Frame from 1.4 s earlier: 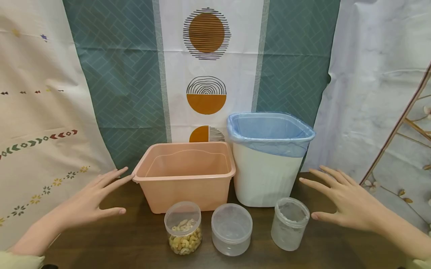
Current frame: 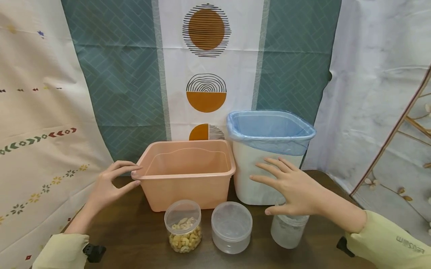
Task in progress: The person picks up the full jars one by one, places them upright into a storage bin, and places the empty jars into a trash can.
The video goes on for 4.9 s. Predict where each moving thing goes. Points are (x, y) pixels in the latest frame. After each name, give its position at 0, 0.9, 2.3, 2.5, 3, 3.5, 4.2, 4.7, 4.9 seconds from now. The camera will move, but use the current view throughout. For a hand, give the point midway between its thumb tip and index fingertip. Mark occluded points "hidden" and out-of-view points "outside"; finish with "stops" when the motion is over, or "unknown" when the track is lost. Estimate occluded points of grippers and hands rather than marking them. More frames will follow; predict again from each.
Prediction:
left hand: (137, 176) (147, 180) stops
right hand: (255, 195) (227, 206) (173, 223) (174, 225) (172, 223) (172, 223) (172, 225) (172, 229) (171, 224)

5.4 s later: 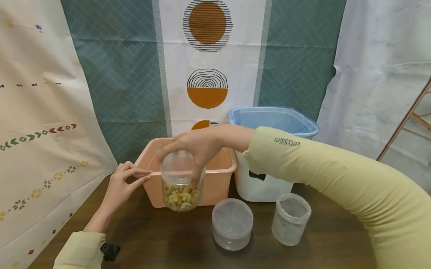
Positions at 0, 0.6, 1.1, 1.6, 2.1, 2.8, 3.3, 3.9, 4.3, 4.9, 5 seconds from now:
clear plastic jar of cashews: (182, 180) (186, 140) (189, 136) (193, 152) (195, 158) (187, 165) stops
right hand: (172, 176) (178, 134) (183, 131) (189, 151) (194, 159) (193, 155) (192, 152) (202, 133) (224, 118) (262, 118) (268, 120)

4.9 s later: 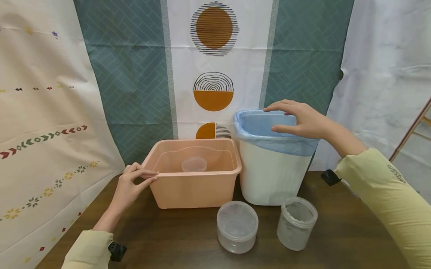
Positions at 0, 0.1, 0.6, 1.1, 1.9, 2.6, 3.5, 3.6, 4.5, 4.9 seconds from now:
left hand: (153, 178) (154, 178) (154, 177) (154, 178) (154, 177) (154, 177) (186, 175) (194, 175) (230, 213) (237, 220)
right hand: (267, 121) (274, 122) (298, 132) (300, 141) stops

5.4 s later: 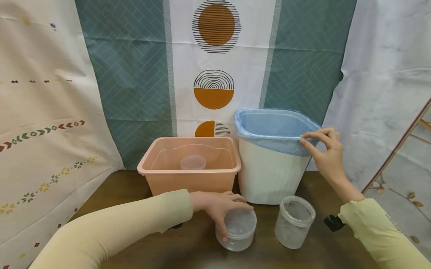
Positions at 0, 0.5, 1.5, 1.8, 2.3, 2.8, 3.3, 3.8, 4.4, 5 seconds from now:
wide empty clear plastic jar: (236, 226) (234, 225) (228, 201) (232, 183) (235, 150) (245, 119) (262, 107) (269, 115) (266, 122) (266, 122)
left hand: (241, 223) (239, 224) (235, 198) (238, 178) (243, 143) (253, 110) (268, 100) (271, 111) (268, 120) (268, 120)

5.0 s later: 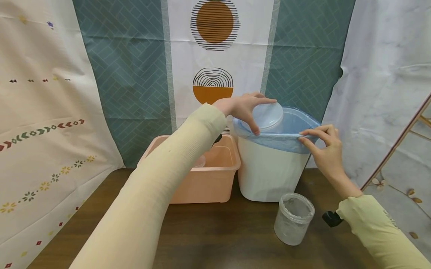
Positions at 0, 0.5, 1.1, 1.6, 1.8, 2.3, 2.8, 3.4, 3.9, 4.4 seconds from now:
left hand: (267, 117) (263, 117) (268, 123) (273, 143) (276, 154) (283, 183) (291, 196) (296, 208) (295, 211) (295, 213)
right hand: (301, 136) (301, 136) (301, 137) (304, 138) (307, 138) stops

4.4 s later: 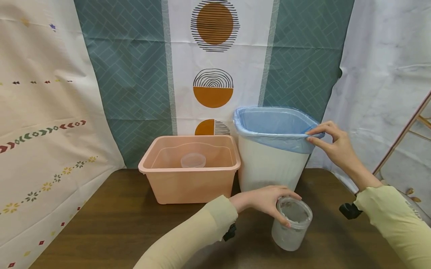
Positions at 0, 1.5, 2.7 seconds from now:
tall empty clear plastic jar: (292, 223) (260, 208) (241, 174)
left hand: (294, 213) (263, 197) (247, 161)

